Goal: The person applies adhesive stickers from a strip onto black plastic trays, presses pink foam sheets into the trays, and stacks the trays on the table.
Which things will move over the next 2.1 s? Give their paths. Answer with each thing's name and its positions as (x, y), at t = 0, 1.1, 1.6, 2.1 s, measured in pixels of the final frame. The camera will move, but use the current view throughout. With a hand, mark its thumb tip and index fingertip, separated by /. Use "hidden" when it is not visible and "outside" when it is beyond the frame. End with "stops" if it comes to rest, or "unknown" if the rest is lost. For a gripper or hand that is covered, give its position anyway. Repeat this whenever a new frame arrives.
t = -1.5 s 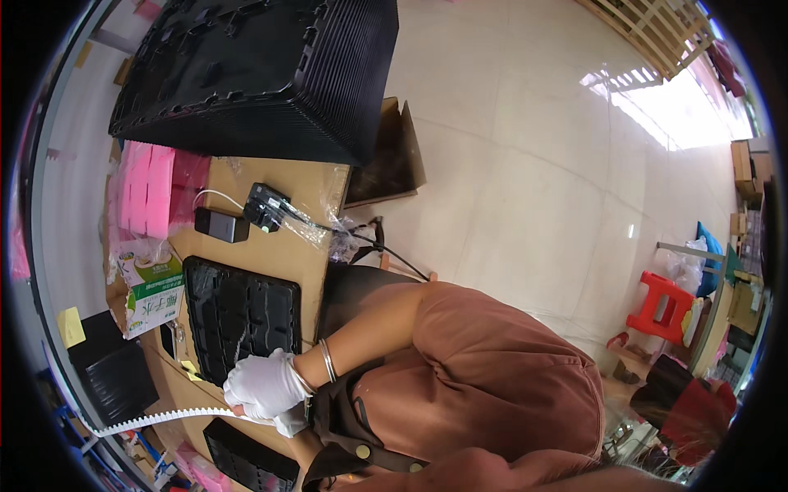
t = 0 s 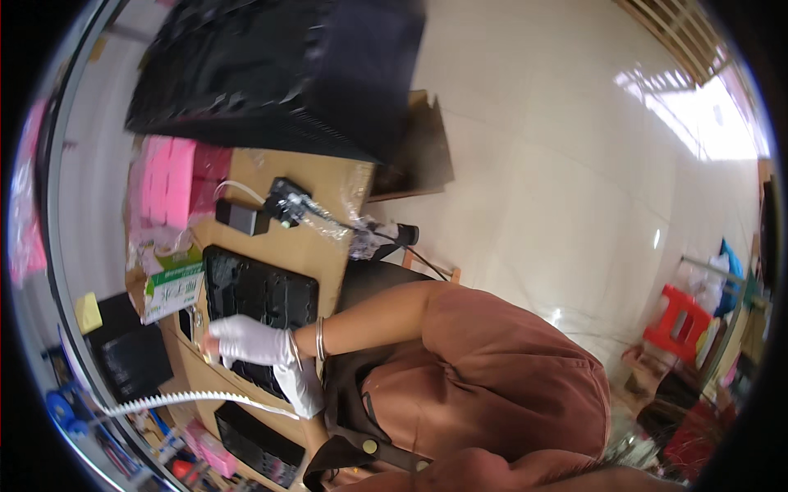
white adhesive sticker strip: (191, 396) (191, 396) (194, 397) (181, 376)
left hand: (295, 355)/(290, 346) (299, 370)/(307, 366) (260, 400)/(258, 395) (248, 388)/(246, 382)
right hand: (207, 347)/(206, 352) (251, 385)/(229, 384) (234, 271)/(232, 261) (191, 386)/(186, 389)

